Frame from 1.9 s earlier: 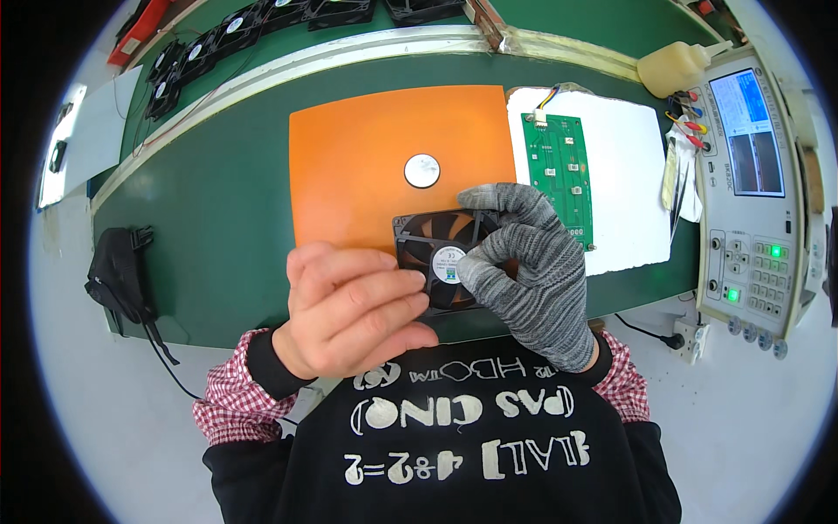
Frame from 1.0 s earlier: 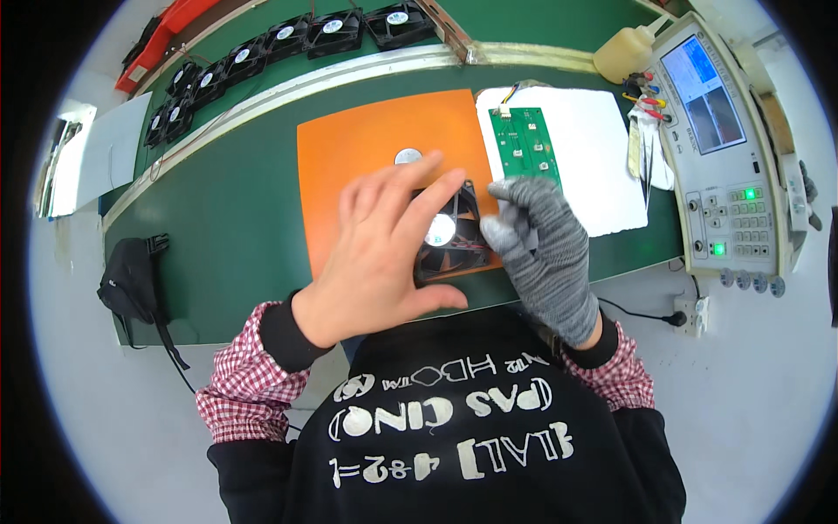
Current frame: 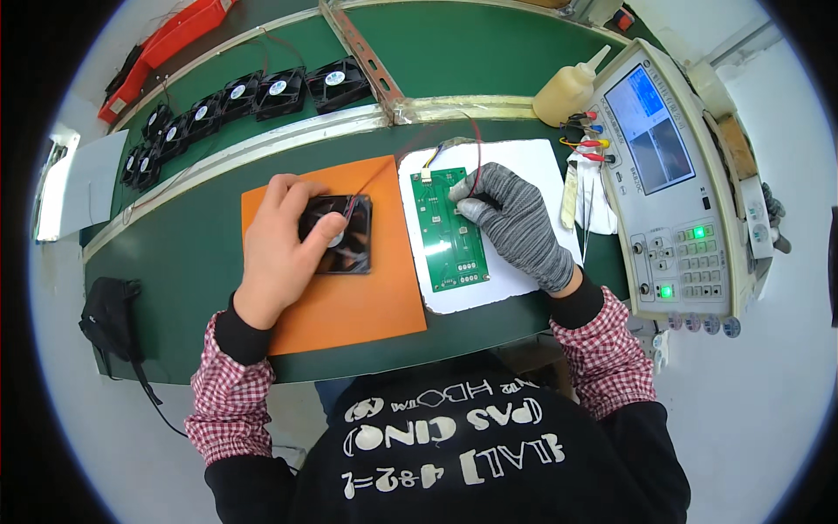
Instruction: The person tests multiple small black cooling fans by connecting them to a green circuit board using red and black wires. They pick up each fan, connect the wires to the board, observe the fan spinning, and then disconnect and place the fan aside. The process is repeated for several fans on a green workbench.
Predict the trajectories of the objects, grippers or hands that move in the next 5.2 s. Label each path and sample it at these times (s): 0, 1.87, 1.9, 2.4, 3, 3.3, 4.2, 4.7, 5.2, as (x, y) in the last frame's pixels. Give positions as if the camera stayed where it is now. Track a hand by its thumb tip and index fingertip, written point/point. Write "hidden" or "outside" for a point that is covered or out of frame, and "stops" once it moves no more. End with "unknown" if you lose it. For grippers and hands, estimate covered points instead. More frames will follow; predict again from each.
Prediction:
black cooling fan: (335, 234) (539, 12) stops
black cooling fan: (338, 84) (275, 253) (257, 215) (345, 245) (243, 343) (396, 310) (494, 1) stops
black cooling fan: (280, 93) (280, 93) (280, 93) (280, 93) (280, 93) (280, 93) (235, 148) (340, 246) (341, 284)
left hand: (336, 233)/(320, 193) (304, 307)/(337, 305) (266, 253)/(294, 237) (322, 250)/(330, 189) (289, 367)/(326, 275) (381, 293)/(360, 184) (236, 185)/(259, 157) (329, 269)/(321, 181) (343, 321)/(339, 235)
right hand: (464, 206)/(459, 197) (460, 256)/(436, 235) (479, 236)/(457, 217) (466, 220)/(465, 209) (462, 224)/(464, 212) (465, 222)/(464, 208) (489, 217)/(477, 202) (465, 218)/(466, 205) (459, 225)/(464, 209)

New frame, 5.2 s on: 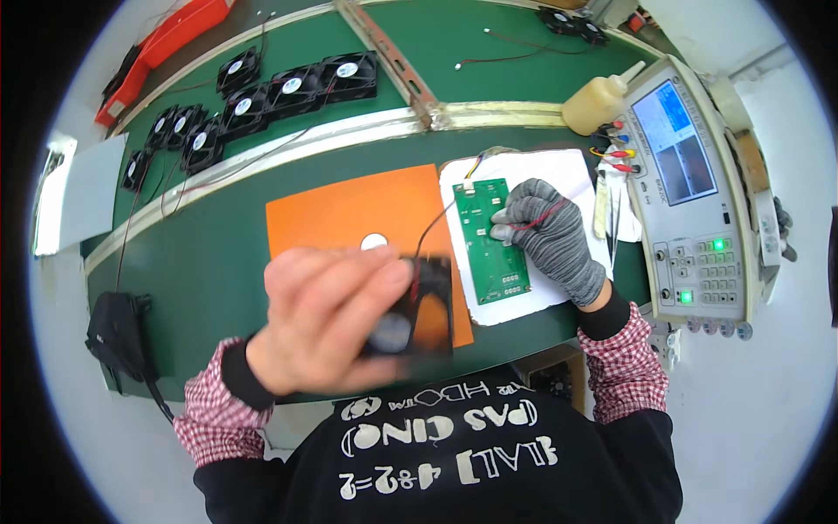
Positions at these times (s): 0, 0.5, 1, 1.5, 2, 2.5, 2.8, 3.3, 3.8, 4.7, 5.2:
black cooling fan: (403, 312) (495, 221) (561, 26) stops
black cooling fan: (348, 76) (348, 76) (471, 124) (283, 186) (385, 270) (294, 451) (339, 402) (544, 10) stops
black cooling fan: (295, 90) (295, 90) (295, 90) (295, 90) (295, 90) (295, 90) (295, 90) (373, 84) (260, 152) (380, 272) (341, 450)
left hand: (397, 344)/(401, 262) (470, 264)/(462, 104) (441, 168)/(437, 72) (232, 153)/(244, 151) (396, 314)/(392, 216) (233, 450)/(362, 470) (380, 361)/(249, 314) (378, 120)/(378, 60) (257, 204)/(295, 170) (388, 298)/(400, 236) (309, 426)/(297, 363)
right hand: (495, 234)/(500, 218) (503, 230)/(512, 217) (505, 264)/(505, 188) (512, 280)/(507, 266) (498, 230)/(490, 217) (503, 231)/(499, 222) (503, 230)/(499, 221) (535, 212)/(549, 183) (524, 225)/(515, 213) (491, 237)/(513, 226) (492, 238)/(513, 227)

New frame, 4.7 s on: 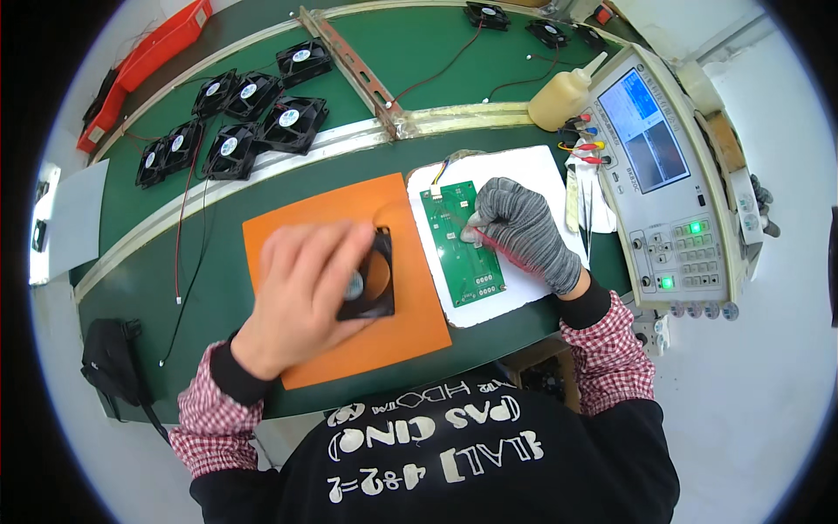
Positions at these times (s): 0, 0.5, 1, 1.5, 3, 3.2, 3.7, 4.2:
black cooling fan: (354, 275) (316, 442) (576, 49) stops
black cooling fan: (292, 123) (292, 123) (314, 120) (318, 111) hidden (340, 117) (253, 160) (364, 260)
black cooling fan: (304, 62) (304, 62) (304, 62) (255, 192) (415, 89) (507, 8) stops
left hand: (366, 301)/(371, 240) (288, 422)/(276, 362) (332, 137)/(309, 88) (271, 238)/(278, 175) (414, 162)/(373, 54) (358, 137)/(348, 120) (243, 220)/(242, 222) (366, 307)/(363, 242)
right hand: (466, 237)/(486, 225) (467, 238)/(486, 226) (493, 211)/(509, 185) (497, 223)/(489, 207) (477, 226)/(484, 213) (487, 206)/(497, 190) (496, 210)/(485, 192) (470, 231)/(475, 218)

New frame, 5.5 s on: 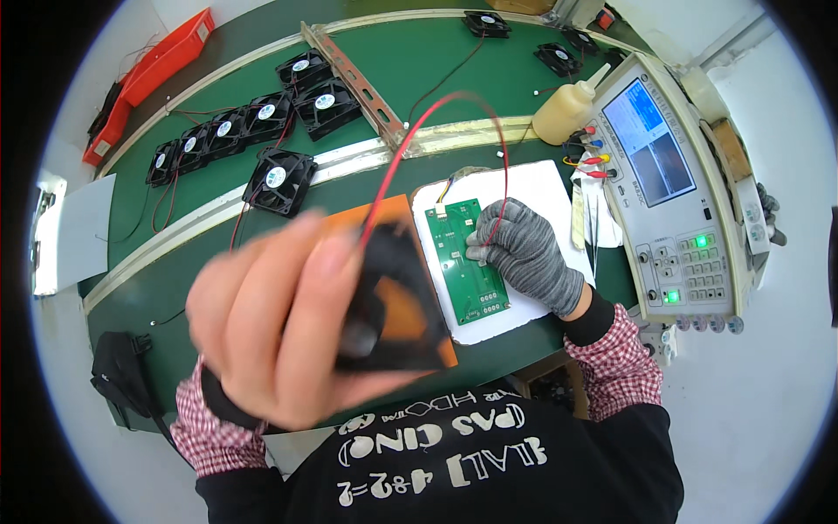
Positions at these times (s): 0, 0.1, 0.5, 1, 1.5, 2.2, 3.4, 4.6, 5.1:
black cooling fan: (373, 304) (448, 206) (477, 34) stops
black cooling fan: (279, 181) (279, 181) (279, 181) (279, 181) (279, 181) (279, 181) (346, 279) (357, 425) (282, 491)
black cooling fan: (327, 106) (327, 106) (347, 111) (228, 222) (365, 298) (350, 485) (557, 40) stops
left hand: (417, 351)/(337, 225) (450, 262)/(428, 88) (356, 143)/(352, 83) (241, 261)/(274, 222) (349, 303)/(352, 234) (316, 511)/(352, 459) (346, 299)/(360, 255) (395, 392)/(351, 404) (274, 481)/(286, 423)
right hand: (473, 255)/(476, 240) (477, 253)/(479, 240) (501, 225)/(513, 195) (499, 242)/(494, 229) (479, 245)/(472, 231) (478, 251)/(474, 237) (474, 263)/(472, 212) (473, 254)/(473, 240) (474, 253)/(475, 241)

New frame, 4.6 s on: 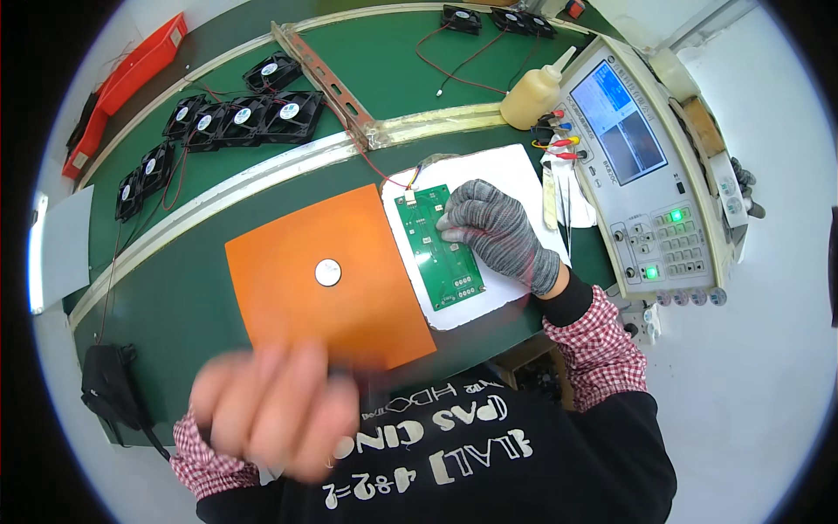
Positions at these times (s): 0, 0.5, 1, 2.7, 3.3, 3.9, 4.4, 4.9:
black cooling fan: (334, 406) (258, 470) (466, 27) stops
black cooling fan: (292, 115) (292, 115) (292, 110) (252, 474) (397, 193) (512, 23) stops
black cooling fan: (244, 119) (244, 119) (244, 119) (244, 119) (290, 179) (373, 273) (313, 264) (337, 280)
left hand: (374, 376)/(326, 384) (253, 465)/(263, 404) (332, 125)/(308, 91) (180, 469)/(322, 461) (382, 234)/(335, 80) (334, 300)/(339, 303) (302, 311)/(306, 303) (360, 319)/(344, 222)
right hand: (447, 240)/(447, 226) (449, 239)/(448, 227) (457, 225)/(461, 209) (451, 241)/(452, 226) (448, 238)/(454, 226) (437, 275)/(417, 240) (450, 233)/(453, 222) (447, 235)/(452, 221)

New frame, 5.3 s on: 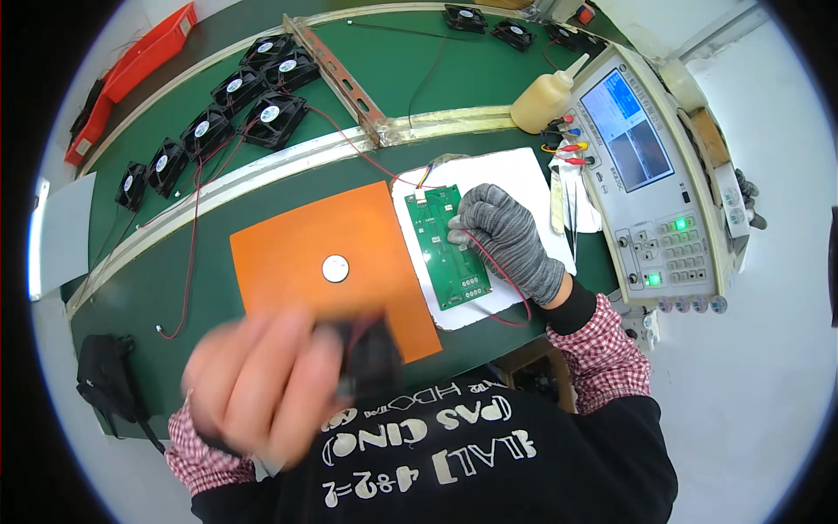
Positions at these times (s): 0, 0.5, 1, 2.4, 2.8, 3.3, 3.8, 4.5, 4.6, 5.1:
black cooling fan: (291, 71) (291, 71) (291, 71) (291, 71) (291, 71) (291, 71) (292, 59) (138, 178) (227, 230) (347, 266)
black cooling fan: (351, 360) (241, 492) (399, 50) (510, 24) stops
black cooling fan: (274, 119) (274, 119) hidden (343, 268) (297, 478) (256, 436) (475, 21) stops
left hand: (352, 360)/(302, 319) (180, 475)/(335, 478) (328, 107)/(276, 44) (359, 308)/(347, 218) (262, 493)/(252, 421) (205, 399)/(183, 354) (312, 78)/(303, 54) (120, 158)/(124, 143) (218, 205)/(208, 179) (365, 306)/(355, 213)
right hand: (460, 240)/(466, 225) (454, 240)/(458, 227) (463, 228)/(470, 213) (459, 235)/(453, 230) (457, 236)/(455, 227) (458, 237)/(457, 228) (458, 234)/(464, 209) (459, 261)/(452, 249) (465, 239)/(462, 229) (465, 238)/(450, 227)

